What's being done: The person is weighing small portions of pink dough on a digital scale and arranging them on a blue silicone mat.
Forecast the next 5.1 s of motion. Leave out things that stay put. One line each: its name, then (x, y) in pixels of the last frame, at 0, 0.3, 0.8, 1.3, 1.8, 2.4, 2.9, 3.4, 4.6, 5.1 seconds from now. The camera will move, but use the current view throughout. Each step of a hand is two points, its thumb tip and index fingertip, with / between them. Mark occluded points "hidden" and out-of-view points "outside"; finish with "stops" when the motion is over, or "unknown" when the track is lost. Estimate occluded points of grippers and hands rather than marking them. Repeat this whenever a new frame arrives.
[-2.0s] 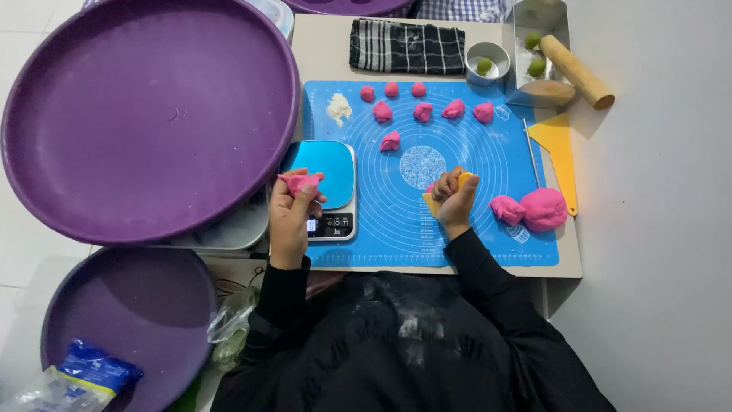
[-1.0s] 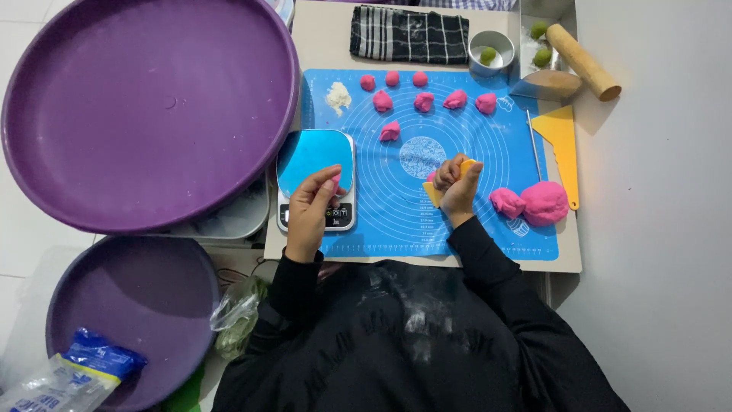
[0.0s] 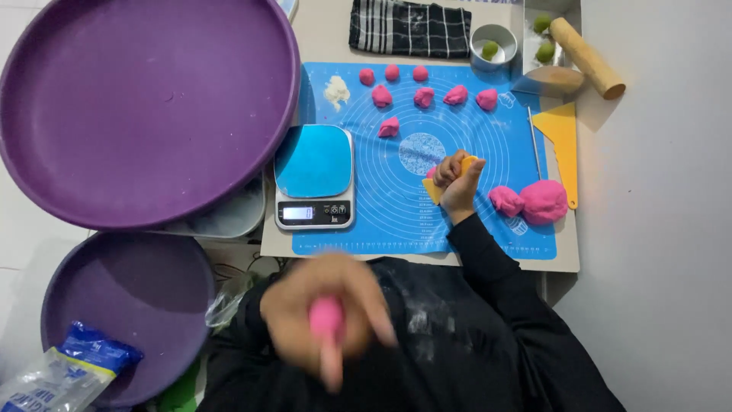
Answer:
small yellow dough scraper: (447, 179) (447, 178) (449, 178) (443, 176) (444, 177) (447, 177) (449, 179) (448, 177) (455, 124) (457, 125)
small pink dough portion: (326, 316) hidden hidden hidden hidden (375, 367) hidden hidden (431, 125) (422, 123)
pink dough lump: (432, 173) (432, 173) (432, 173) (432, 173) (432, 173) (432, 173) (432, 173) (432, 173) (432, 173) (443, 183)
left hand: (338, 380)/(388, 331) outside (410, 383)/(438, 402) (365, 373)/(397, 380) (356, 376)/(390, 384) (390, 374)/(431, 380) (436, 248)/(460, 234) (381, 184)/(393, 207) (397, 170)/(389, 146) (444, 209)/(440, 169)
right hand: (483, 165)/(457, 175) (484, 164)/(457, 175) (483, 162)/(456, 175) (481, 161)/(455, 174) (482, 162)/(456, 174) (485, 161)/(456, 174) (491, 161)/(456, 173) (487, 157)/(455, 171) (441, 123)/(434, 128) (431, 122)/(431, 104)

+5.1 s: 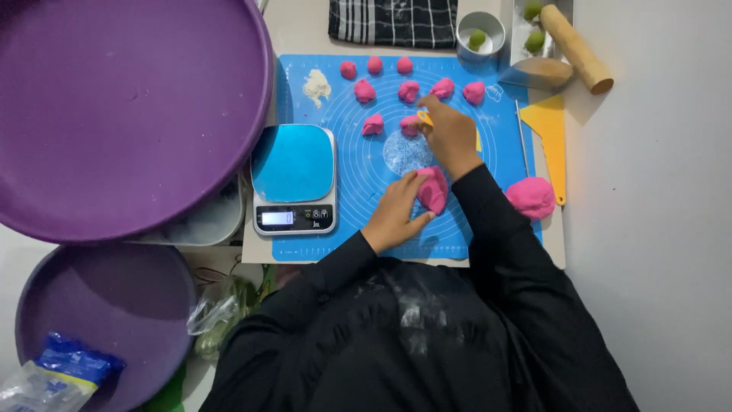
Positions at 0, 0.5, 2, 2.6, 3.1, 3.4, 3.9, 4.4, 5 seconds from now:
small yellow dough scraper: (446, 128) (452, 192) hidden (441, 191) (431, 185) (444, 183) (465, 181) (441, 197) (442, 197)
pink dough lump: (432, 190) (432, 191) (418, 196) (428, 194) (420, 192) (417, 193) (432, 192) (430, 182) (430, 182)
small pink dough portion: hidden hidden hidden hidden hidden hidden (414, 198) (417, 215) (293, 159)
left hand: (433, 217)/(428, 176) (428, 207)/(429, 174) (424, 206)/(413, 198) (420, 202)/(419, 180) (423, 205)/(416, 184) (416, 203)/(414, 187) (415, 207)/(418, 183) (418, 226)/(421, 206) (288, 166)/(292, 148)
right hand: (419, 125)/(419, 106) (465, 184)/(442, 207) (445, 164)/(433, 192) (481, 164)/(460, 186) (457, 166)/(439, 186) (440, 168)/(430, 191) (521, 166)/(487, 180) (475, 173)/(453, 193) (479, 173)/(455, 192)

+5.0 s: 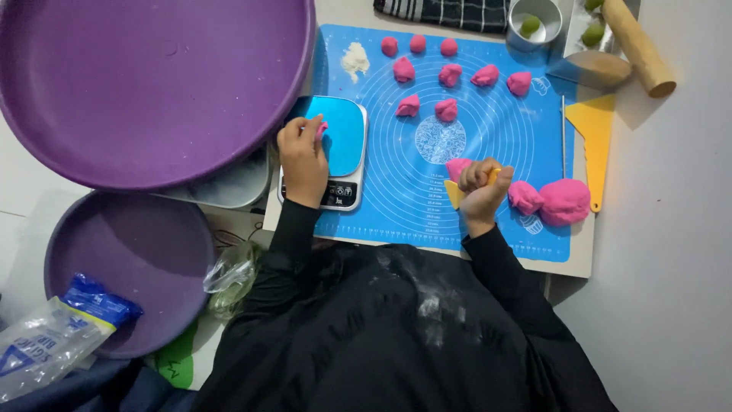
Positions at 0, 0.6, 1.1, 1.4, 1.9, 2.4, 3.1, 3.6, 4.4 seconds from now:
small yellow dough scraper: (469, 187) (468, 189) (467, 188) (466, 187) (494, 208) (475, 192) (448, 183) (457, 184) (457, 184)
pink dough lump: (457, 169) (457, 169) (457, 169) (457, 169) (465, 182) (459, 179) (459, 183) stops
left hand: (316, 136)/(321, 118) (317, 154)/(293, 123) (285, 150)/(270, 130) (320, 155)/(307, 134) (448, 176)/(464, 160) (449, 188)/(441, 187) (437, 190)/(431, 196) (315, 141)/(311, 140) (283, 137)/(281, 125)
right hand: (513, 166)/(483, 183) (519, 169)/(485, 184) (514, 167)/(482, 183) (513, 170)/(481, 185) (547, 210)/(510, 216) (524, 185)/(488, 197) (475, 162)/(458, 188) (496, 161)/(470, 179) (498, 164)/(471, 179)

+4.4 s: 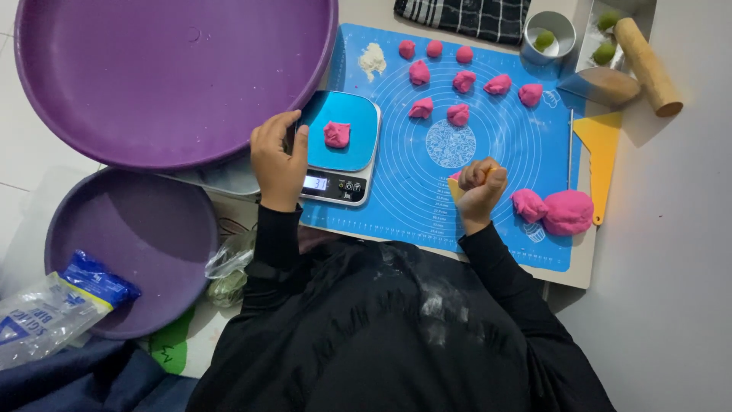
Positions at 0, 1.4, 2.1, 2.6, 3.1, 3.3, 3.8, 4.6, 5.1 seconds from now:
small yellow dough scraper: (465, 185) (445, 190) (476, 200) (481, 208) (465, 204) (465, 205) (467, 214) (521, 144) (537, 143)
pink dough lump: (455, 177) (455, 177) (455, 177) (455, 177) (455, 177) (455, 177) (455, 177) (455, 177) (475, 196)
small pink dough portion: (336, 135) (401, 163) (445, 190) (441, 198) (437, 202) (436, 207) (433, 184) (490, 111) (495, 120)
left hand: (302, 125)/(300, 113) (396, 153)/(405, 150) (440, 198)/(441, 179) (429, 185)/(426, 168) (447, 215)/(453, 187) (446, 211)/(451, 195) (436, 202)/(429, 157) (452, 203)/(456, 176) (470, 207)/(481, 179)
right hand: (508, 168)/(480, 182) (412, 193)/(440, 155) (457, 192)/(444, 175) (444, 203)/(444, 197) (431, 202)/(429, 185) (433, 200)/(430, 198) (424, 207)/(435, 168) (497, 128)/(491, 110) (520, 120)/(513, 130)

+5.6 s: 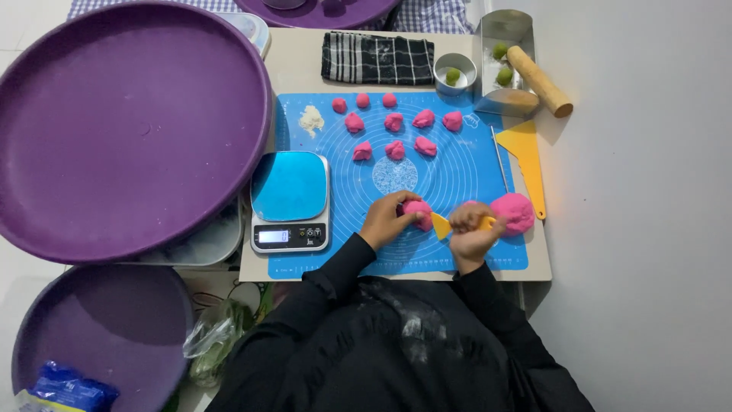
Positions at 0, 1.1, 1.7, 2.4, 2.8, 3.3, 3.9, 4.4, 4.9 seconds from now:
small yellow dough scraper: (460, 225) (433, 210) (420, 209) (427, 212) (411, 208) (424, 205) stops
small pink dough portion: hidden hidden hidden (402, 212) (403, 213) (406, 212) (285, 178) (287, 186) (287, 186)
left hand: (424, 213)/(421, 198) (413, 218)/(407, 221) (411, 221)/(405, 220) (410, 219)/(406, 197) (408, 215)/(407, 200) (410, 212)/(403, 210) (284, 175)/(284, 172) (283, 189)/(255, 166) (270, 190)/(253, 172)
right hand: (510, 214)/(474, 225) (472, 192)/(444, 212) (441, 193)/(425, 213) (458, 193)/(439, 214) (436, 187)/(421, 209) (460, 177)/(435, 195) (463, 179)/(438, 195) stops

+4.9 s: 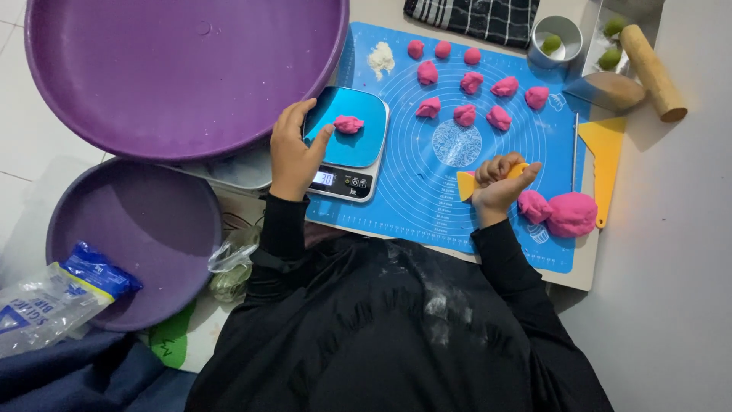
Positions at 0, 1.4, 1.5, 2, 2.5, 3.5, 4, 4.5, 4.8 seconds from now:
small yellow dough scraper: (485, 180) (563, 132) (560, 128) (572, 128) (526, 233) (498, 202) (489, 196) (485, 195) (483, 195)
pink dough lump: hidden (478, 186) (478, 186) (478, 186) (484, 186) (475, 203) (472, 205) hidden hidden
small pink dough portion: (349, 125) (547, 132) (539, 131) stops
small pink dough portion: hidden hidden hidden hidden hidden hidden hidden (381, 136) (356, 125)
left hand: (331, 125)/(315, 100) (442, 196)/(453, 175) (443, 194)/(453, 176) (457, 194)/(468, 162) (474, 195)/(480, 177) (473, 210)/(470, 204) (468, 209)/(462, 208) (381, 141)/(376, 124) (357, 131)/(358, 115)
right hand: (544, 165)/(505, 174) (552, 124)/(551, 112) (543, 125)/(553, 109) (557, 111)/(576, 99) (589, 233)/(531, 221) (546, 200)/(500, 206) (523, 186)/(485, 200) (520, 186)/(483, 199) (515, 186)/(481, 199)

